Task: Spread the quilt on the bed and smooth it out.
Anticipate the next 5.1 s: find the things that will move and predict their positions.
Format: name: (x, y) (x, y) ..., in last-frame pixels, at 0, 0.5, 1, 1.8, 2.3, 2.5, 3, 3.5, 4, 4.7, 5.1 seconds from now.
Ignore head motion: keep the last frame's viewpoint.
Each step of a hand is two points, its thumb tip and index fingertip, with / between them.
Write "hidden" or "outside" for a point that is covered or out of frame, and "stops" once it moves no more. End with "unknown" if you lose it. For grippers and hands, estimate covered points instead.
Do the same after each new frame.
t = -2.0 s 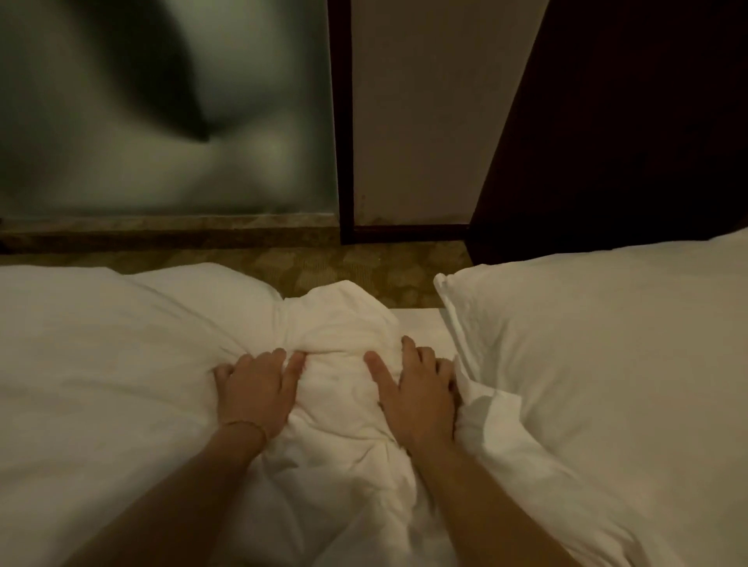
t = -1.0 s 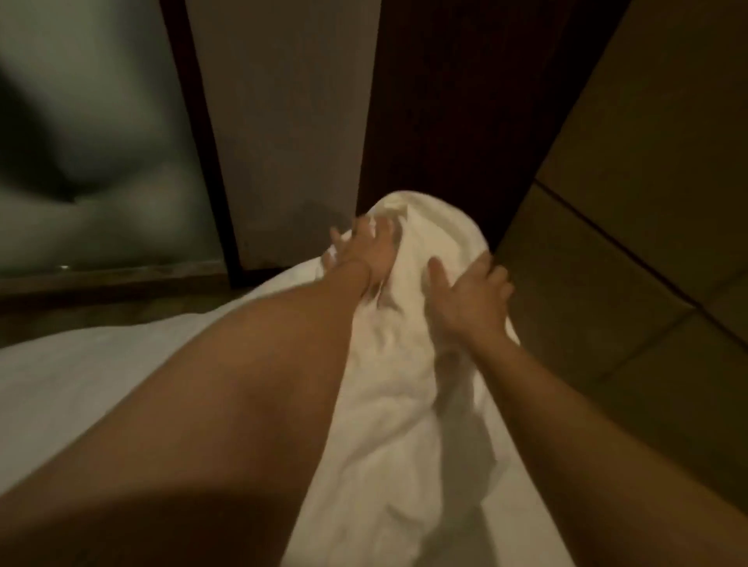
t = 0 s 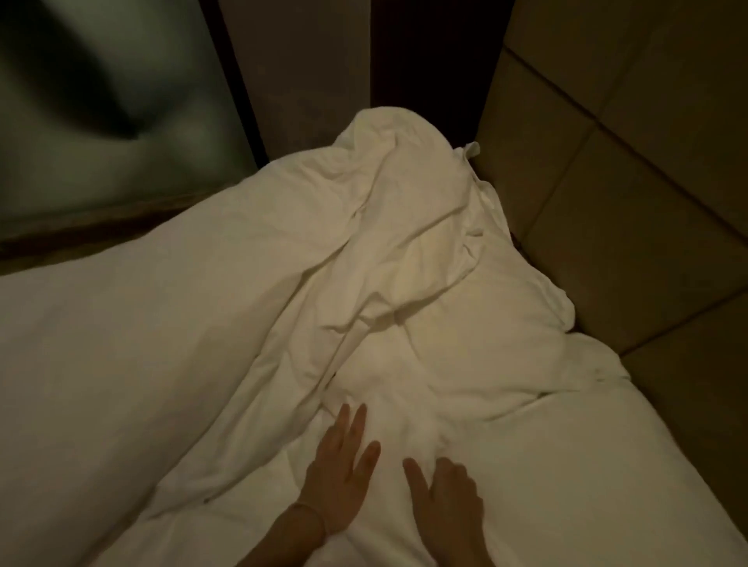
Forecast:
white quilt: (269, 362) (302, 480) outside outside outside outside outside outside outside outside outside
left hand: (373, 443)/(358, 405) outside/(528, 512) outside outside outside outside outside outside unknown
right hand: (409, 457)/(432, 467) outside outside outside outside outside outside outside outside unknown

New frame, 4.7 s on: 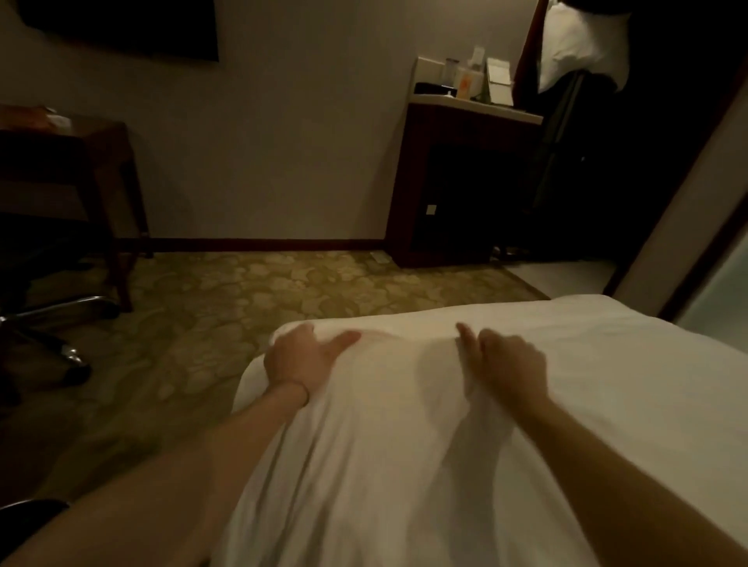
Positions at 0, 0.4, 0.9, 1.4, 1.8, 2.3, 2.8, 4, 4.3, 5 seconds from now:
white quilt: (479, 438) (479, 398) (452, 426) (411, 381) (378, 331) (399, 338) (434, 342) (591, 329) (626, 355) (600, 277)
left hand: (359, 329)/(318, 335) (416, 244)/(382, 254) (397, 342)/(375, 347) (310, 351)/(286, 360) (293, 306)/(271, 316) (326, 336)/(296, 326) (316, 298)/(287, 302) (491, 308)/(475, 333) (563, 323)/(541, 344) (571, 263)/(560, 272)
right hand: (461, 326)/(481, 360) (529, 226)/(538, 258) (475, 372)/(488, 381) (338, 332)/(341, 321) (345, 267)/(363, 295) (353, 294)/(368, 288) (423, 325)/(436, 315) (506, 315)/(529, 330) (522, 341)/(521, 358) (529, 272)/(512, 278)

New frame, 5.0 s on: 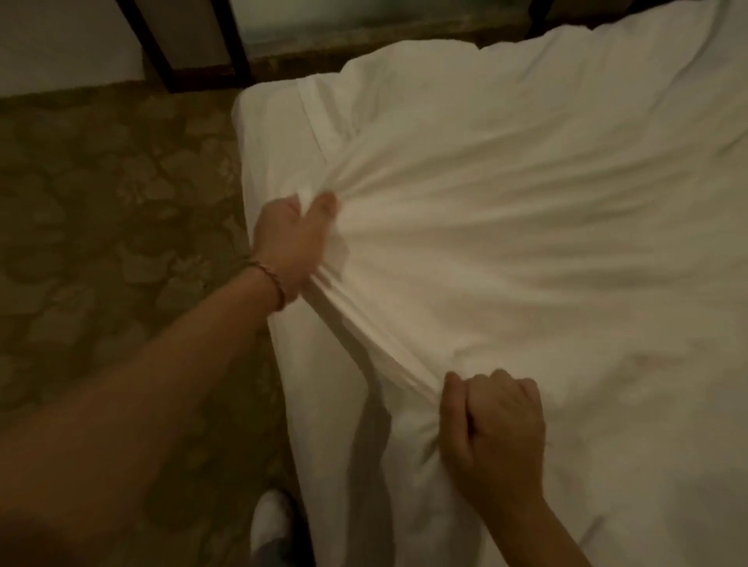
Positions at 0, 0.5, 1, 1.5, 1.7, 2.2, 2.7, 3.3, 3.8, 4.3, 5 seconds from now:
white quilt: (549, 269) (502, 264) (512, 291) (484, 297) (466, 298) (424, 276) (425, 228) (433, 116) (436, 101) (366, 86) (362, 89)
left hand: (330, 190)/(327, 216) (355, 325)/(298, 329) (344, 348)/(347, 364) (335, 365)/(293, 371) (327, 368)/(310, 364) (276, 331)/(273, 326) (294, 240)/(279, 244) (329, 57)/(332, 115) (344, 86)/(352, 112) (237, 72)/(238, 91) (292, 44)/(283, 85)
right hand: (456, 373)/(466, 423) (390, 395)/(428, 382) (411, 370)/(407, 408) (359, 397)/(370, 402) (352, 387)/(358, 379) (311, 388)/(335, 358) (312, 270)/(336, 239) (364, 90)/(384, 82) (370, 79)/(370, 121) (282, 96)/(291, 118) (284, 61)/(303, 78)

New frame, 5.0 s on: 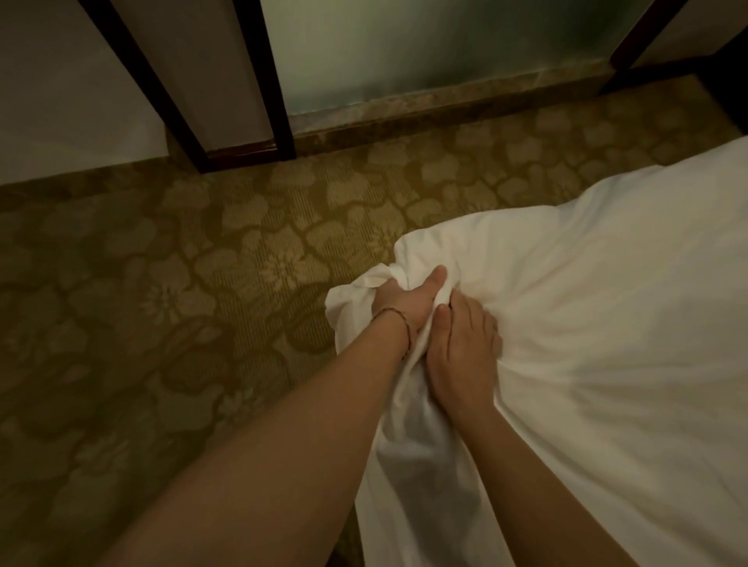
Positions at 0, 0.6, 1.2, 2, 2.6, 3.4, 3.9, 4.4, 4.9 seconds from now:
white quilt: (573, 362) (541, 353) (549, 365) (537, 381) (518, 374) (618, 314) outside outside outside
left hand: (444, 260)/(406, 280) (340, 252)/(299, 283) (403, 323)/(381, 330) (351, 297)/(321, 314) (321, 303)/(304, 305) (480, 265)/(447, 250) (603, 233)/(549, 233) (603, 217)/(570, 221) (524, 303)/(547, 279)
right hand: (445, 307)/(450, 295) (398, 322)/(404, 288) (412, 366)/(438, 352) (395, 314)/(399, 348) (386, 335)/(393, 319) (546, 299)/(570, 282) (634, 262)/(667, 263) (710, 243)/(681, 269) (515, 332)/(551, 351)

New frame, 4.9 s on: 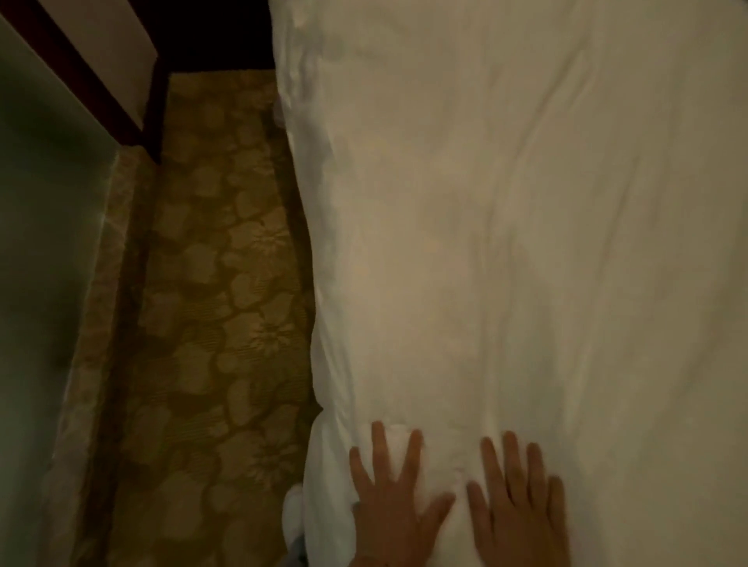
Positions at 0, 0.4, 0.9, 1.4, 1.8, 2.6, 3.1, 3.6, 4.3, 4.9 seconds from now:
white quilt: (526, 257) (586, 346) (645, 389) (612, 388) (611, 406) (626, 299) outside outside outside outside
left hand: (466, 498)/(424, 429) outside/(454, 526) outside outside outside/(435, 512) (611, 509)/(591, 455) outside outside outside outside
right hand: (476, 485)/(493, 442) outside/(584, 532) outside outside outside (667, 541)/(682, 503) outside outside outside outside

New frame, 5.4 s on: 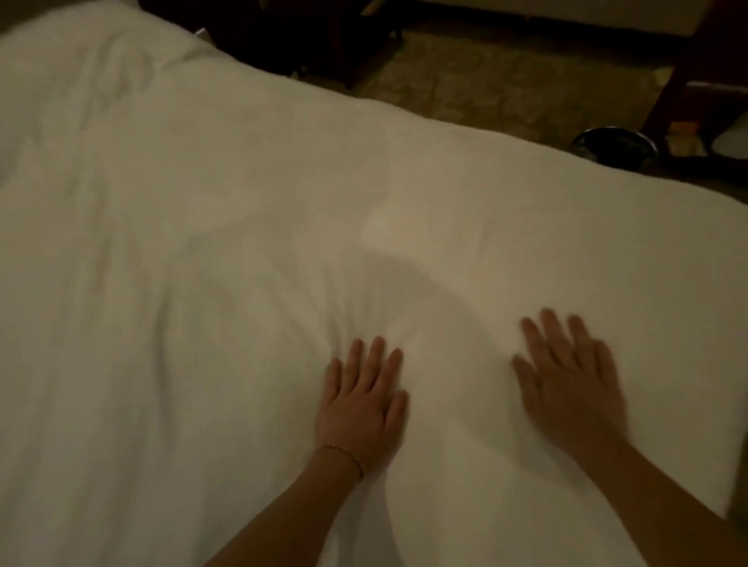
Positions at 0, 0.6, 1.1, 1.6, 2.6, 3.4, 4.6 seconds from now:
white quilt: (316, 292) (124, 500) (93, 475) outside outside outside outside
left hand: (401, 391)/(396, 348) outside outside outside outside outside outside
right hand: (523, 365)/(536, 333) outside outside outside outside outside outside

